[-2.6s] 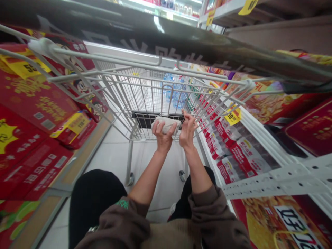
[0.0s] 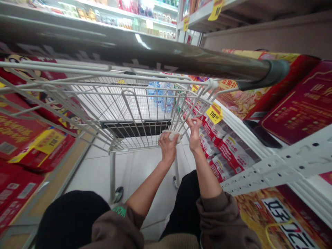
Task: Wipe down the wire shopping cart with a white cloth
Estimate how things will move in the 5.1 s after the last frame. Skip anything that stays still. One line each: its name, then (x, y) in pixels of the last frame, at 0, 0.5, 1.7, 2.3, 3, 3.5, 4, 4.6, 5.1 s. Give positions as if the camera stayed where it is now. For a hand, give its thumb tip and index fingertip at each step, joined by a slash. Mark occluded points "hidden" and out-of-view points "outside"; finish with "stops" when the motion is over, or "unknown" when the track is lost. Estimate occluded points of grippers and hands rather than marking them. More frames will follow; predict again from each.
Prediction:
white cloth: (171, 137) (175, 138) (149, 143) (124, 135) (57, 91) hidden outside (62, 56) (120, 87)
wire shopping cart: (136, 107) (135, 107) (129, 108) (133, 110) (106, 108) (62, 107) (124, 112) (85, 101) (107, 106)
left hand: (173, 139)/(178, 134) (177, 140)/(183, 137) (152, 147)/(159, 146) (125, 140)/(135, 133) (53, 106)/(55, 84) unknown
right hand: (198, 125)/(188, 117) (199, 123)/(194, 119) (196, 124)/(192, 123) (120, 73)/(122, 6) (156, 51)/(172, 74) (178, 61)/(190, 76) (220, 72)/(220, 82) (142, 37)/(153, 83) (231, 37)/(201, 83)

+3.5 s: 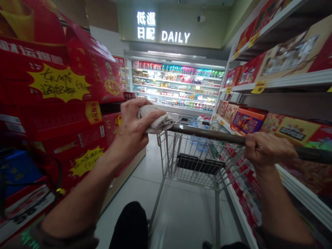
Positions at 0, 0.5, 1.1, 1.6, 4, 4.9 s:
white cloth: (155, 118) (161, 127) (193, 129) (200, 138) (187, 144) (189, 141)
wire shopping cart: (200, 152) (207, 155) (204, 150) (199, 149) (191, 149) (190, 147)
left hand: (154, 123)/(164, 112) (163, 134)/(169, 120) (186, 136)/(205, 133) (194, 143)/(206, 142) (193, 154)/(196, 143) (191, 145)/(194, 138)
right hand: (245, 137)/(251, 144) (274, 141)/(275, 147) (247, 144)/(239, 151) (282, 144)/(264, 153) (295, 139)/(273, 145) (294, 138)/(274, 146)

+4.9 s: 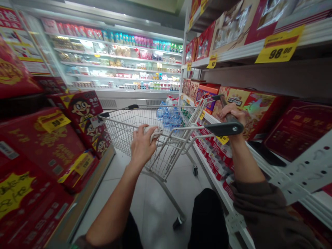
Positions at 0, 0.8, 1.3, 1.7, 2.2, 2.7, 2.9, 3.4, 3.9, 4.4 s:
white cloth: (151, 133) (148, 122) (179, 124) (150, 128) (189, 133) (153, 137) (160, 137) (134, 138) (155, 142) (92, 158)
wire shopping cart: (153, 140) (159, 137) (157, 135) (156, 141) (157, 141) (161, 145) (160, 146) (159, 145) (159, 147) (161, 148)
left hand: (154, 136)/(157, 128) (155, 121)/(151, 122) (181, 126)/(180, 125) (152, 128)/(150, 128) (192, 136)/(191, 131) (158, 136)/(154, 137) (165, 137)/(161, 137) (136, 139)/(135, 137) (157, 144)/(155, 141) (100, 156)/(97, 152)
right hand: (235, 110)/(223, 120) (187, 122)/(190, 124) (185, 125)/(188, 130) (194, 128)/(197, 134) (200, 131)/(202, 136) (205, 133)/(206, 137) (187, 140)/(187, 136) (177, 143)/(174, 137) (189, 138)/(185, 137) (180, 139)/(180, 139)

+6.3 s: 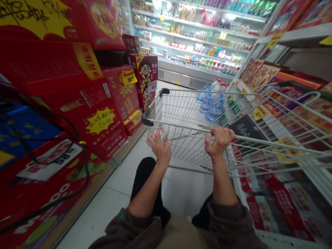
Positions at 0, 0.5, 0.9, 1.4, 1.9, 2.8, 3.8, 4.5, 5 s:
white cloth: (159, 134) (161, 135) (183, 138) (182, 138) (185, 137) (214, 144) (222, 130) (237, 131) (263, 133)
wire shopping cart: (200, 135) (201, 135) (201, 135) (204, 137) (203, 134) (214, 135) (214, 128) (214, 123) (215, 123)
left hand: (162, 134)/(157, 128) (164, 135)/(162, 128) (181, 140)/(180, 133) (183, 140)/(181, 133) (190, 139)/(186, 132) (219, 147)/(220, 138) (225, 134)/(224, 125) (237, 136)/(244, 127) (271, 147)/(286, 143)
right hand: (207, 134)/(208, 133) (208, 136)/(208, 134) (211, 138)/(205, 132) (216, 142)/(209, 123) (232, 146)/(223, 125) (268, 157)/(260, 129) (265, 138)/(264, 117) (312, 131)/(289, 108) outside/(293, 107)

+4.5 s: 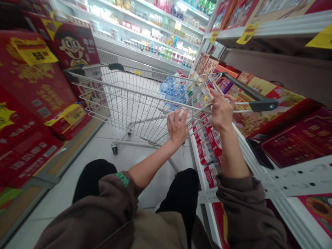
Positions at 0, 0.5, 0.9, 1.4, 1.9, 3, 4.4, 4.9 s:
white cloth: (180, 115) (199, 114) (205, 113) (196, 120) (200, 119) (174, 118) (152, 118) (147, 118)
wire shopping cart: (153, 109) (153, 108) (154, 108) (153, 108) (152, 108) (150, 110) (143, 118) (143, 117)
left hand: (181, 120)/(185, 110) (204, 125)/(213, 119) (210, 126)/(219, 121) (203, 130)/(208, 128) (205, 129)/(213, 125) (173, 122)/(181, 116) (150, 123)/(155, 115) (144, 122)/(150, 114)
right hand: (218, 104)/(209, 89) (231, 99)/(211, 88) (229, 101)/(211, 86) (225, 101)/(210, 87) (223, 105)/(209, 90) (188, 105)/(182, 92) (189, 117)/(180, 98) (176, 116)/(168, 105)

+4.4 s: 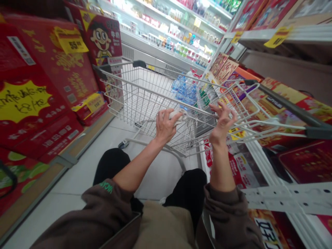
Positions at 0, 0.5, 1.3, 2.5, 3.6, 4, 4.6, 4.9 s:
white cloth: (174, 115) (168, 114) (122, 100) (103, 111) (103, 118) (102, 123) (110, 110) (111, 115)
wire shopping cart: (171, 114) (170, 113) (168, 112) (154, 116) (149, 117) (149, 119) (152, 118) (154, 118)
left hand: (172, 120)/(178, 112) (165, 118)/(172, 111) (130, 105)/(129, 97) (106, 109)/(102, 101) (106, 120)/(113, 118) (105, 122)/(114, 121) (110, 116)/(118, 114) (114, 119)/(121, 117)
right hand: (221, 118)/(210, 98) (206, 116)/(195, 104) (182, 106)/(177, 105) (150, 105)/(151, 105) (107, 99)/(117, 104) (112, 100)/(118, 103) (137, 130)/(136, 113) (133, 131)/(136, 115)

